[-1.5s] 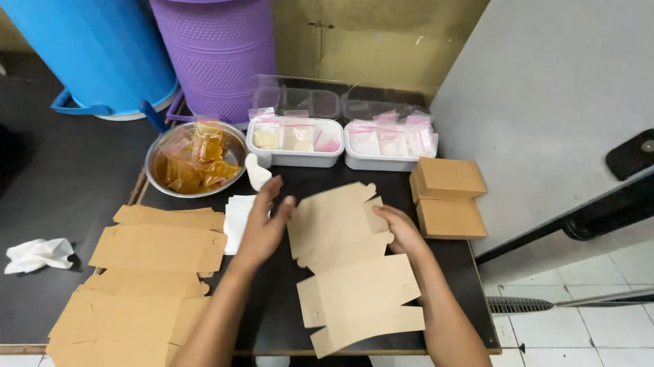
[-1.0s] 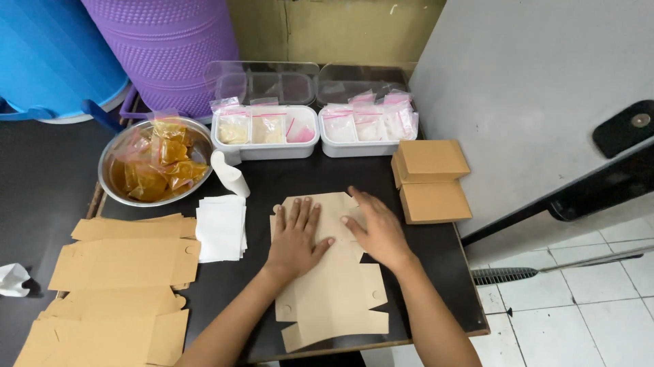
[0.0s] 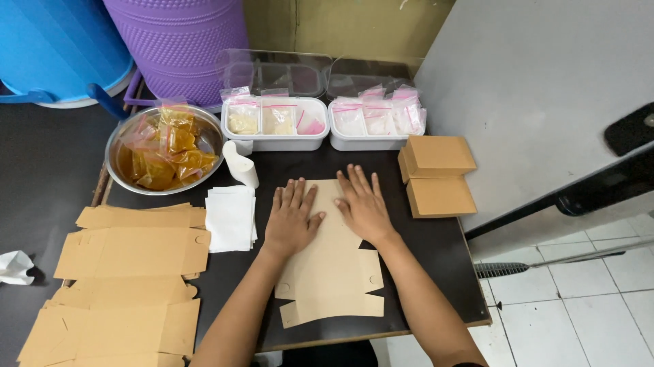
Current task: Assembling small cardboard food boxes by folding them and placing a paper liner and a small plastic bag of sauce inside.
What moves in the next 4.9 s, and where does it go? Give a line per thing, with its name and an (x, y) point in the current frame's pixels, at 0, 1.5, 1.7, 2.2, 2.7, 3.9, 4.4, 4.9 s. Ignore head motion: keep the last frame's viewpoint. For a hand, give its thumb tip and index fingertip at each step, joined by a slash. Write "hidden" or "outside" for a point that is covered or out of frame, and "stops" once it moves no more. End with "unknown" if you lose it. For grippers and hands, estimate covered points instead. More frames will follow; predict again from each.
left hand: (325, 212)/(314, 189) (370, 317)/(386, 276) (380, 326)/(390, 276) (369, 326)/(382, 281) (326, 314)/(332, 273) (324, 201)/(302, 177) (314, 204)/(298, 176) (298, 195)/(296, 171)
right hand: (337, 201)/(339, 173) (322, 203)/(318, 180) (319, 202)/(320, 176) (320, 199)/(325, 173) (319, 201)/(324, 174) (331, 194)/(336, 172) (335, 192)/(340, 175) (353, 186)/(354, 182)

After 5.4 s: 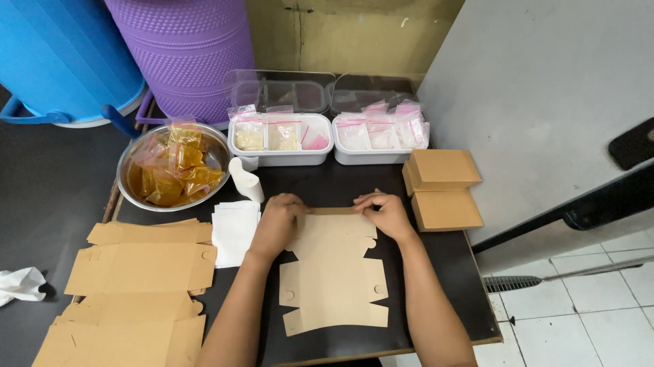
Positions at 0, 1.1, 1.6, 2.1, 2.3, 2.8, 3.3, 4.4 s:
brown cardboard box blank: (333, 265) (333, 304) (340, 286) (339, 301) (332, 297) (325, 287) (324, 302) (326, 292)
left hand: (294, 212)/(309, 213) (319, 240)/(322, 221) (323, 220)/(319, 205) (328, 236)/(326, 225) (328, 234)/(326, 217) (309, 222)/(306, 209) (336, 232)/(336, 234) (332, 220)/(327, 227)
right hand: (363, 211)/(356, 208) (351, 252)/(351, 249) (333, 223)/(333, 224) (338, 235)/(337, 240) (342, 237)/(340, 243) (357, 228)/(358, 231) (340, 235)/(344, 237) (343, 226)/(346, 226)

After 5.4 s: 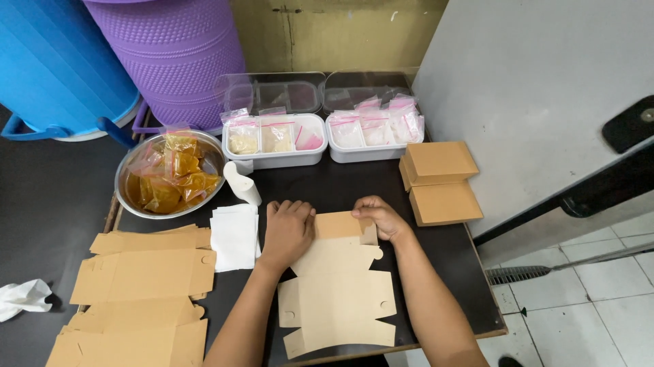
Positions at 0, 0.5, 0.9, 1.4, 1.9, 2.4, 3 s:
brown cardboard box blank: (335, 281) (337, 278) (341, 276) (340, 276) (338, 271) (338, 264) (323, 264)
left hand: (312, 211)/(311, 218) (304, 207)/(304, 215) (300, 205)/(301, 214) (307, 207)/(306, 217) (305, 209)/(276, 180) (314, 216)/(310, 210) (296, 215)/(291, 215)
right hand: (352, 213)/(355, 213) (357, 211)/(360, 210) (359, 208)/(362, 209) (360, 209)/(363, 208) (362, 207)/(365, 206) (359, 199)/(358, 198) (342, 211)/(343, 202)

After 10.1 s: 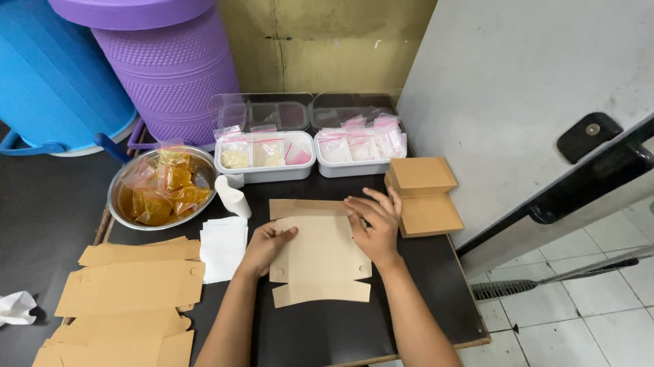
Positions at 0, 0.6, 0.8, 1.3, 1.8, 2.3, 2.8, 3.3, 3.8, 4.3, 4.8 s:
brown cardboard box blank: (321, 252) (316, 260) (316, 270) (320, 275) (320, 283) (324, 286) (326, 287) (322, 290) (318, 293) (316, 285) (312, 298)
left hand: (297, 231)/(295, 232) (289, 236)/(291, 230) (291, 243)/(294, 237) (308, 248)/(303, 250) (309, 254)/(302, 254) (311, 244)/(300, 249) (307, 244)/(306, 239) (306, 249)/(303, 222) (304, 251)/(301, 224) (294, 247)/(291, 237) (318, 247)/(319, 252)
right hand: (350, 208)/(344, 205) (326, 244)/(333, 227) (335, 253)/(340, 240) (344, 246)/(345, 248) (336, 253)/(334, 250) (326, 241)/(326, 246) (312, 239)/(316, 244) (317, 248)/(319, 251) (327, 253)/(331, 256) (340, 243)/(342, 247) (327, 251)/(330, 253)

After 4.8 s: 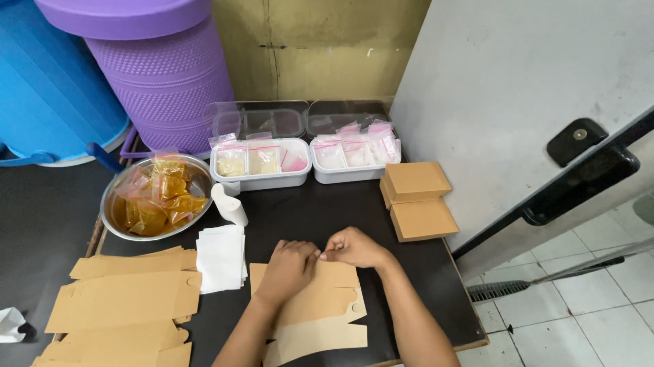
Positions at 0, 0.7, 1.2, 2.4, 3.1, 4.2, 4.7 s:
brown cardboard box blank: (311, 305) (309, 298) (312, 300) (324, 275) (320, 266) (314, 224) (305, 218)
left hand: (316, 253)/(317, 259) (313, 243)/(313, 250) (314, 244)/(314, 252) (291, 234)/(291, 242) (287, 230)/(285, 230) (282, 239)/(287, 239) (287, 231)/(288, 228)
right hand: (325, 257)/(328, 259) (321, 245)/(322, 242) (318, 248)/(318, 245) (342, 229)/(342, 226) (338, 227)/(340, 224) (345, 224)/(365, 187) (326, 234)/(348, 196)

